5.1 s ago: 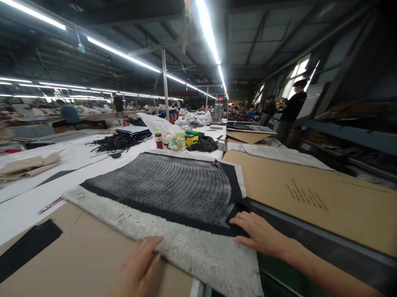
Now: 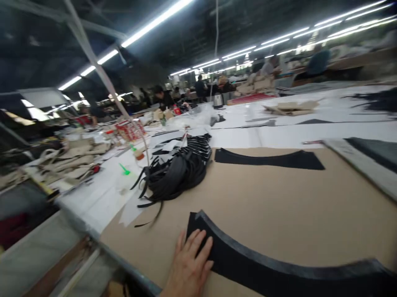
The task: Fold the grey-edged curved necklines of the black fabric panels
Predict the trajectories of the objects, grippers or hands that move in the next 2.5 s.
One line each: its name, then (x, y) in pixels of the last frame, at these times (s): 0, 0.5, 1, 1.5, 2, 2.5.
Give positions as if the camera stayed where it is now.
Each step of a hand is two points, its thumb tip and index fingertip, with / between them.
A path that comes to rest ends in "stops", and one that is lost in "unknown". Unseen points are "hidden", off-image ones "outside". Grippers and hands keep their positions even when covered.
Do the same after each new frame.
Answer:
black fabric panel with grey curved edge: (282, 282) (220, 253) (200, 250) (156, 244) stops
narrow black fabric strip: (152, 219) (142, 208) (142, 213) (149, 209) (162, 196) (213, 212)
left hand: (204, 257)/(211, 241) (145, 218)/(150, 220) (159, 221)/(160, 221) (147, 211)/(157, 195) (152, 195)/(164, 189) (152, 190)/(161, 188)

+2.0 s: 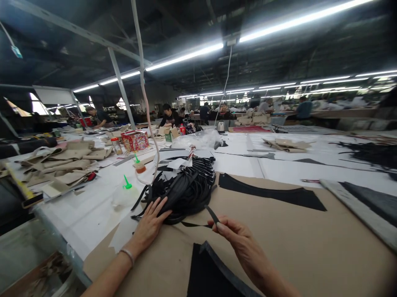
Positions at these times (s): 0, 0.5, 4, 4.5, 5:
narrow black fabric strip: (194, 224) (259, 253) outside stops
left hand: (159, 216)/(172, 211) (167, 212)/(174, 210) (208, 250)/(209, 253) stops
right hand: (217, 224)/(212, 232) (333, 223)/(316, 220) unknown

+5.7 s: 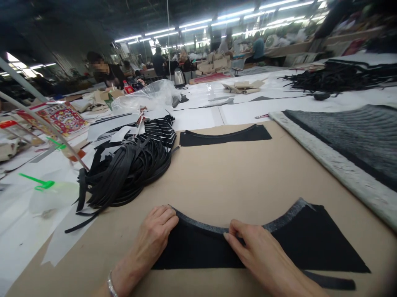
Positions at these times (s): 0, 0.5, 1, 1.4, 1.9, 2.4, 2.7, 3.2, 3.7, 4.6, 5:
left hand: (172, 218)/(178, 224) (167, 230)/(192, 225) (170, 234)/(192, 226) (203, 255)/(218, 241) (202, 253)/(227, 240) (201, 249)/(230, 240) (202, 253)/(232, 240) (220, 253)/(243, 240) (249, 253)/(265, 241) (247, 247)/(272, 240) (260, 248)/(277, 241)
right hand: (230, 233)/(232, 244) (231, 232)/(233, 244) (231, 231)/(232, 241) (230, 231)/(232, 239) (267, 236)/(282, 252) (269, 234)/(277, 247) (268, 234)/(275, 247) (267, 234)/(271, 241) (299, 231)/(307, 233) (297, 225)/(303, 227) (297, 224)/(305, 217)

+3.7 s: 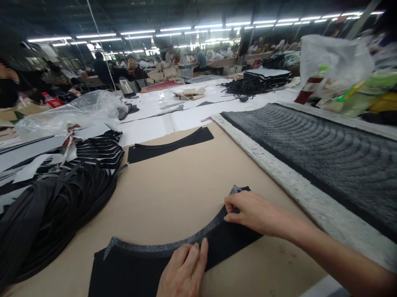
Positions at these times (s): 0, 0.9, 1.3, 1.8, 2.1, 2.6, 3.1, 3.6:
left hand: (191, 260)/(204, 240) (190, 254)/(209, 236) (202, 250)/(215, 234) (213, 245)/(226, 225) (211, 245)/(226, 225) (214, 244)/(225, 225) stops
right hand: (227, 219)/(232, 219) (228, 213)/(231, 213) (228, 212)/(233, 204) (234, 207)/(237, 207) (231, 206)/(234, 207) (232, 204)/(235, 205) (236, 200)/(234, 197) (239, 197)/(234, 189)

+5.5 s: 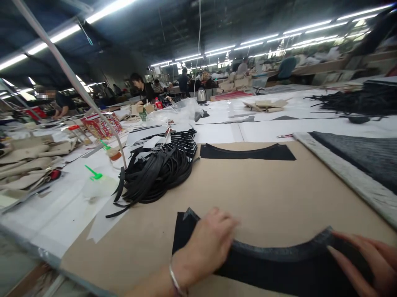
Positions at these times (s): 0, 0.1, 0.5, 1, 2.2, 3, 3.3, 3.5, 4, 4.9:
black fabric panel with grey curved edge: (270, 269) (270, 269) (259, 271) (256, 268) (253, 264) (251, 257) (250, 255) (250, 255) (255, 260) (270, 269)
narrow black fabric strip: (270, 258) (270, 258) (260, 260) (256, 256) (252, 252) (248, 250) (247, 249) (246, 249) (254, 252) (273, 258)
left hand: (231, 234)/(242, 226) (205, 221)/(215, 212) (195, 223)/(199, 221) (192, 216)/(198, 221) (182, 213)/(191, 219) (178, 222)/(189, 220) (176, 223)/(189, 220) (177, 225)/(188, 221) (175, 229)/(190, 224) (203, 236)/(214, 232)

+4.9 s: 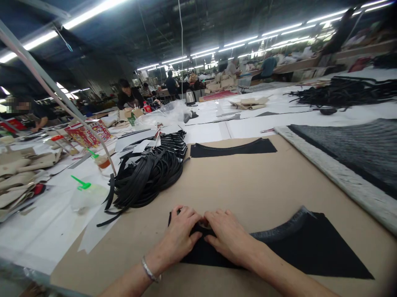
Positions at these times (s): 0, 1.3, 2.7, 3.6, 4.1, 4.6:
black fabric panel with grey curved edge: (254, 252) (252, 251) (260, 254) (264, 256) (267, 259) (267, 258)
narrow black fabric strip: (254, 241) (250, 239) (255, 243) (258, 244) stops
left hand: (193, 231)/(203, 226) (205, 234)/(216, 236) (212, 243)/(233, 235) (242, 255)/(258, 242) (236, 263)/(254, 256) (255, 249)/(273, 245)
right hand: (210, 235)/(206, 228) (226, 238)/(220, 240) (267, 241)/(259, 248) (270, 244)/(264, 250) (273, 248)/(269, 247) (284, 249)/(279, 247)

